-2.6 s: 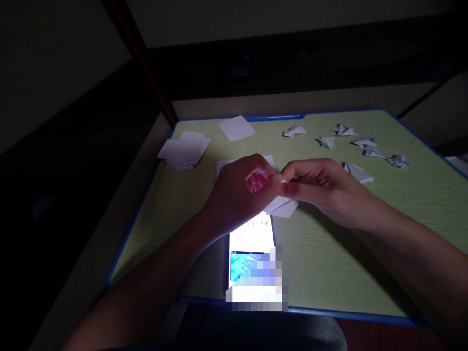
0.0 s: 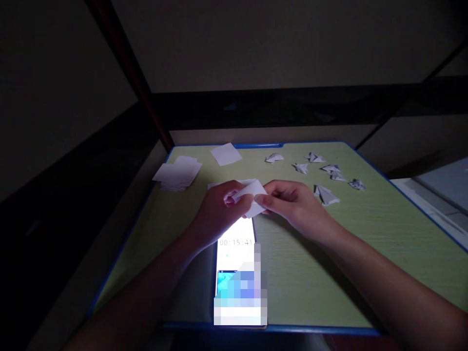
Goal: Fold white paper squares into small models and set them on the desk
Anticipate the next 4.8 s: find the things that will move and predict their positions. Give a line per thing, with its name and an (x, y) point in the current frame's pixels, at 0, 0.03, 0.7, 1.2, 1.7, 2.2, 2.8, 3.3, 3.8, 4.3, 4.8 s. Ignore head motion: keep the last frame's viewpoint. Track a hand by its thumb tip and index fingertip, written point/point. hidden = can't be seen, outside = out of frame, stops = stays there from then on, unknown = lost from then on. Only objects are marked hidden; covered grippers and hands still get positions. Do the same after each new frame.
left hand: (252, 198)/(248, 204) (254, 197)/(249, 203) (258, 194)/(252, 205) (257, 201)/(253, 205) (258, 194)/(253, 200) (255, 187)/(253, 199) (256, 190)/(254, 201) (258, 193)/(255, 205) (257, 196)/(253, 207) (259, 201)/(253, 212) (259, 200)/(254, 210)
right hand: (255, 198)/(263, 205) (255, 198)/(264, 205) (259, 203)/(266, 212) (257, 202)/(268, 213) (258, 203)/(262, 205) (265, 193)/(262, 199) (258, 195)/(263, 199) (259, 197)/(263, 204) (260, 201)/(264, 209) (262, 194)/(267, 208) (259, 196)/(267, 205)

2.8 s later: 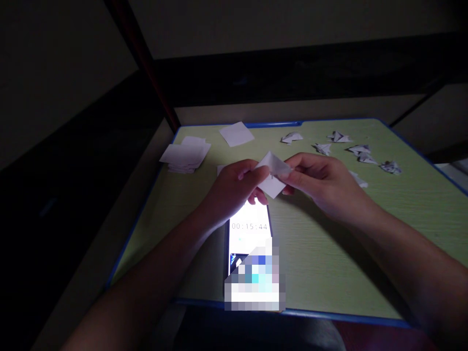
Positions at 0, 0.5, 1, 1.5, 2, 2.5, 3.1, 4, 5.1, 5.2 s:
partly folded white paper square: (273, 175) (274, 178) (275, 182) (273, 185) (276, 184) (270, 177) (273, 181) (280, 190) stops
left hand: (273, 170)/(269, 183) (275, 174)/(270, 187) (274, 177)/(269, 190) (276, 182)/(268, 195) (276, 181)/(269, 192) (275, 178)/(269, 184) (276, 181)/(270, 190) (282, 181)/(274, 194) (281, 179)/(274, 194) (279, 176)/(273, 189)
right hand: (276, 175)/(280, 181) (276, 178)/(279, 187) (278, 183)/(281, 191) (280, 176)/(285, 191) (276, 178)/(284, 188) (278, 172)/(284, 185) (281, 174)/(294, 191) (282, 180)/(299, 199) (281, 175)/(294, 195) (282, 174)/(292, 192)

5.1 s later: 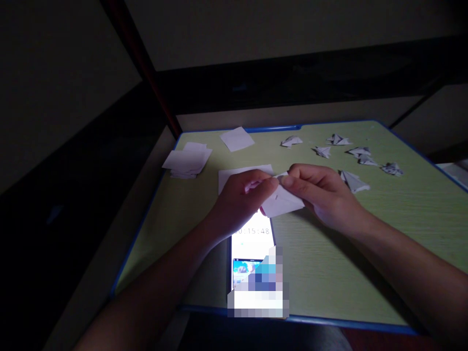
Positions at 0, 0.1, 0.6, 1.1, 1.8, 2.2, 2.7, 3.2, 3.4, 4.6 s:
partly folded white paper square: (279, 195) (278, 193) (271, 184) (271, 182) (273, 183) (271, 185) (266, 182) (266, 183) (269, 184) (275, 190)
left hand: (282, 184)/(276, 199) (279, 181)/(275, 194) (278, 175)/(271, 185) (272, 173)/(271, 186) (272, 172)/(270, 181) (272, 173)/(272, 179) (266, 169)/(266, 177) (264, 165)/(263, 175) (264, 165)/(262, 174) (272, 174)/(276, 180)
right hand: (282, 181)/(295, 199) (283, 179)/(294, 197) (279, 179)/(274, 172) (281, 179)/(275, 165) (285, 172)/(280, 169) (282, 176)/(281, 185) (276, 186)/(277, 175) (283, 182)/(280, 173) (286, 181)/(280, 168) (282, 178)/(281, 185)

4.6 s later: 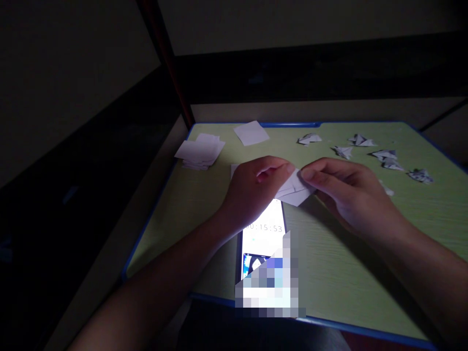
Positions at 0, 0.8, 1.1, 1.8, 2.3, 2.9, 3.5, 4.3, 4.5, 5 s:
partly folded white paper square: (293, 186) (292, 182) (298, 176) (300, 176) (291, 179) (288, 179) (291, 181) (293, 199) (290, 205) (290, 208)
left hand: (292, 169)/(296, 176) (290, 167)/(286, 176) (293, 172)/(288, 185) (293, 173)/(292, 186) (287, 167)/(286, 174) (285, 167)/(284, 172) (286, 169)/(287, 175) (288, 182)/(287, 188) (290, 186)/(289, 194) (299, 183)/(288, 193)
right hand: (302, 174)/(300, 181) (302, 172)/(302, 186) (308, 166)/(310, 175) (309, 167)/(312, 170) (302, 173)/(306, 174) (302, 172)/(305, 176) (302, 172)/(302, 180) (297, 185)/(304, 198) (294, 194)/(308, 209) (291, 196)/(311, 212)

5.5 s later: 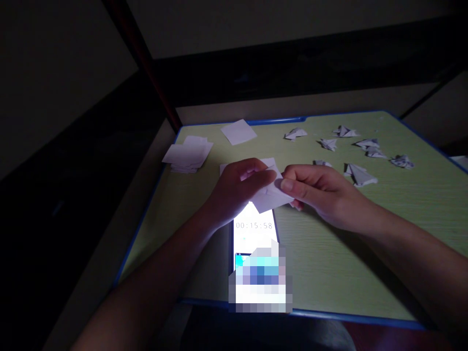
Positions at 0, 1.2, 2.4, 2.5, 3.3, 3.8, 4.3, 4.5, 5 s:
partly folded white paper square: (270, 193) (274, 169) (274, 175) (275, 176) (276, 179) (278, 177) stops
left hand: (280, 173)/(267, 184) (293, 174)/(282, 183) (286, 175)/(279, 190) (287, 176)/(280, 191) (282, 178)/(277, 189) (277, 172)/(273, 185) (276, 171)/(272, 185) (275, 170)/(271, 185) (275, 174)/(271, 185)
right hand: (278, 184)/(298, 205) (289, 173)/(299, 190) (284, 182)/(298, 199) (284, 182)/(299, 199) (285, 174)/(295, 193) (286, 171)/(294, 189) (283, 168)/(292, 188) (283, 166)/(292, 185) (278, 173)/(285, 186)

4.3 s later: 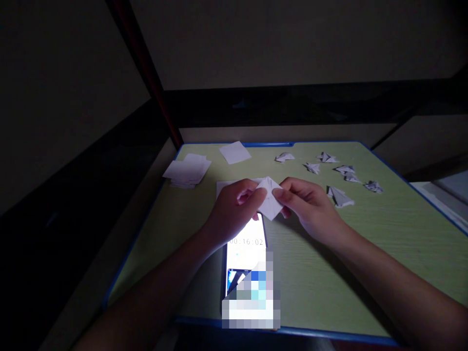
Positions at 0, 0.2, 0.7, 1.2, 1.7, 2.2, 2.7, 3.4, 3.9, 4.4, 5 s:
partly folded white paper square: (270, 198) (269, 195) (270, 196) (270, 195) (270, 196) (268, 195) (267, 195) (262, 193) (265, 191) (268, 186) (269, 188)
left hand: (266, 193)/(263, 204) (266, 192)/(262, 204) (265, 195)/(262, 204) (266, 198)/(265, 205) (265, 199)/(263, 206) (263, 198)/(262, 204) (261, 195)/(261, 196) (258, 192)/(257, 194) (262, 192)/(260, 197) (264, 199)/(263, 199) (267, 200)/(267, 201)
right hand: (272, 190)/(280, 208) (272, 189)/(280, 206) (268, 194)/(274, 206) (268, 193)/(275, 207) (270, 194)/(275, 207) (268, 198)/(271, 204) (267, 199)/(272, 207) (268, 196)/(269, 195) (270, 194)/(274, 201) stops

